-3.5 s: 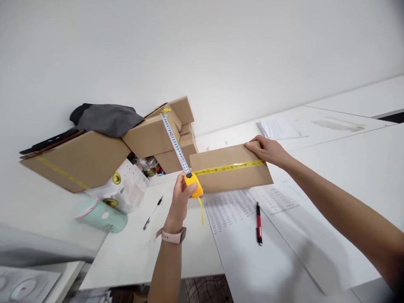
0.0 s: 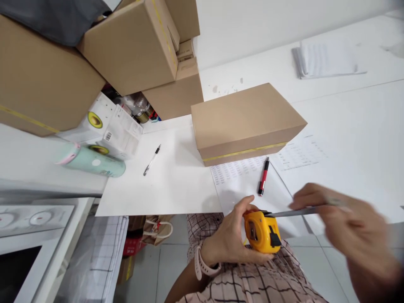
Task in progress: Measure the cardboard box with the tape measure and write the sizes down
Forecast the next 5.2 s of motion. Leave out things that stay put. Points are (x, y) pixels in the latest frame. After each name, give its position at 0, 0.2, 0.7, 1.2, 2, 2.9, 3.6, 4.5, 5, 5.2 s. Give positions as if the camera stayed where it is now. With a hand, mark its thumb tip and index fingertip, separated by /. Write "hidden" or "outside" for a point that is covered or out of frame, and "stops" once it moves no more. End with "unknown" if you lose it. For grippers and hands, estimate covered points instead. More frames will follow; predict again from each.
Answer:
yellow tape measure: (263, 231) (262, 232) (217, 129) (228, 117) stops
red and black pen: (263, 176) (263, 176) (266, 175) (278, 185) (266, 190) (255, 183) stops
left hand: (279, 269)/(254, 196) (276, 268)/(251, 196) (232, 148)/(214, 112) (232, 126)/(229, 105) (229, 195)/(235, 166) (226, 192)/(234, 168) stops

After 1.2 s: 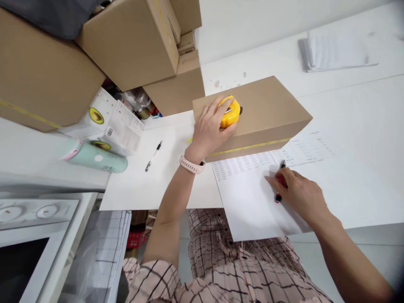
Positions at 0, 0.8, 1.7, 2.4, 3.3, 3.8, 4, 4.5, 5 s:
red and black pen: (280, 181) (267, 186) (256, 178) (256, 178) (257, 177) (257, 177) (257, 177) (259, 176) (295, 175)
left hand: (235, 120)/(232, 99) (230, 191)/(236, 162) (228, 187)/(236, 164) stops
right hand: (271, 176)/(276, 179) (255, 171)/(243, 173) (230, 172)/(240, 181) (230, 172)/(240, 181) (232, 171)/(242, 180) (231, 171)/(243, 179) (232, 171)/(243, 179) (232, 170)/(244, 179) (291, 168)/(285, 160)

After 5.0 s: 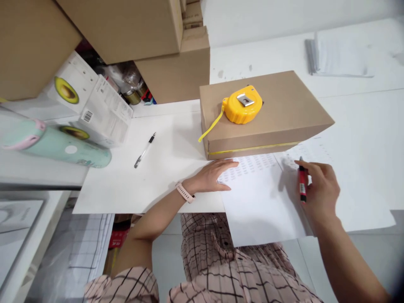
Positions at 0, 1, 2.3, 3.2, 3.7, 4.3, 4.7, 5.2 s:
yellow tape measure: (243, 104) (261, 122) (174, 114) (214, 169) (307, 188) (290, 205) (212, 176) (217, 145)
cardboard box with yellow tape stripe: (263, 115) (263, 115) (263, 115) (263, 115) (263, 115) (263, 115) (263, 115) (281, 107)
left hand: (229, 189)/(238, 166) (288, 123)/(264, 91) (168, 101)/(170, 103) (231, 182)/(227, 153) (334, 187)/(317, 166) (333, 234)/(284, 180) (226, 178)/(209, 157) (251, 151)/(224, 122)
right hand: (297, 173)/(291, 165) (350, 170)/(342, 162) (303, 88)/(298, 97) (328, 59)/(315, 78) (255, 71)/(258, 81) (311, 22)/(287, 50) (345, 101)/(316, 98) (351, 36)/(332, 61)

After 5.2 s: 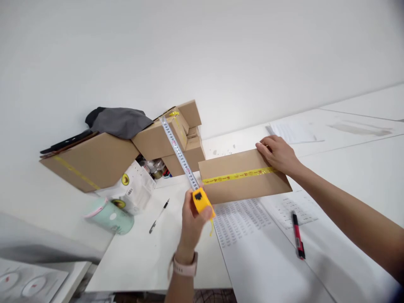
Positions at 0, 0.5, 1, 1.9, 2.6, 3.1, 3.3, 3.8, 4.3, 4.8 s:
yellow tape measure: (203, 204) (278, 256) (282, 259) (283, 257) (288, 298) outside (274, 298) (212, 176) (215, 174) (215, 174)
cardboard box with yellow tape stripe: (243, 176) (240, 172) (240, 172) (240, 172) (235, 178) stops
red and black pen: (298, 235) (298, 235) (298, 235) (298, 235) (298, 235) (298, 235) (298, 235) (304, 242) (295, 257) (274, 249)
left hand: (213, 205)/(205, 189) (299, 277)/(274, 237) (303, 283)/(281, 245) (310, 289)/(280, 245) outside/(285, 272) outside/(264, 259) outside/(252, 254) (220, 184)/(210, 165) (214, 193)/(213, 186) (237, 239)/(246, 222)
right hand: (257, 144)/(260, 151) (251, 142)/(253, 150) (246, 142)/(251, 151) (242, 143)/(250, 151) (263, 178)/(257, 178) (315, 224)/(297, 219) (279, 263)/(265, 252) (293, 226)/(289, 222) (261, 237)/(269, 250) (242, 239)/(249, 241)

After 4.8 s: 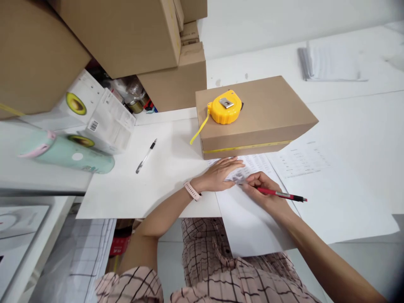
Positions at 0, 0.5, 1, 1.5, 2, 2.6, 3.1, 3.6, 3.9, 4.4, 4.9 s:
red and black pen: (275, 194) (268, 188) (266, 189) (268, 188) (268, 189) (269, 189) (269, 189) (274, 185) (271, 186) (272, 186) (280, 186)

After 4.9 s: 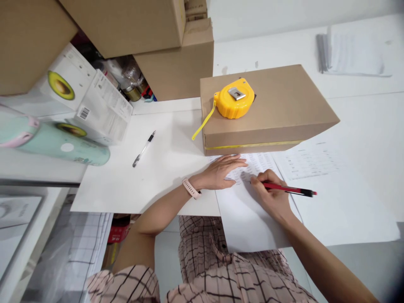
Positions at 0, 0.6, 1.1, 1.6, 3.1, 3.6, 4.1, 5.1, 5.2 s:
yellow tape measure: (235, 98) (235, 98) (239, 99) (350, 174) (180, 102) (180, 99) (305, 202) (212, 179) (211, 172)
cardboard box with yellow tape stripe: (264, 110) (264, 110) (264, 110) (264, 110) (264, 110) (264, 110) (264, 110) (264, 110) (266, 120)
red and black pen: (285, 189) (305, 182) stops
left hand: (232, 180)/(249, 168) (235, 174)/(243, 168) (244, 110)/(239, 81) (392, 193)/(340, 132) (183, 88)/(183, 95) (184, 93)/(181, 90) (322, 209)/(302, 180) (223, 180)/(205, 157) (221, 173)/(206, 150)
right hand: (250, 178)/(258, 186) (321, 178)/(306, 162) (314, 175)/(301, 164) (402, 180)/(350, 166) (300, 83)/(293, 96) (309, 79)/(315, 94) (257, 56)/(256, 72) (353, 93)/(316, 95) (348, 100)/(321, 89)

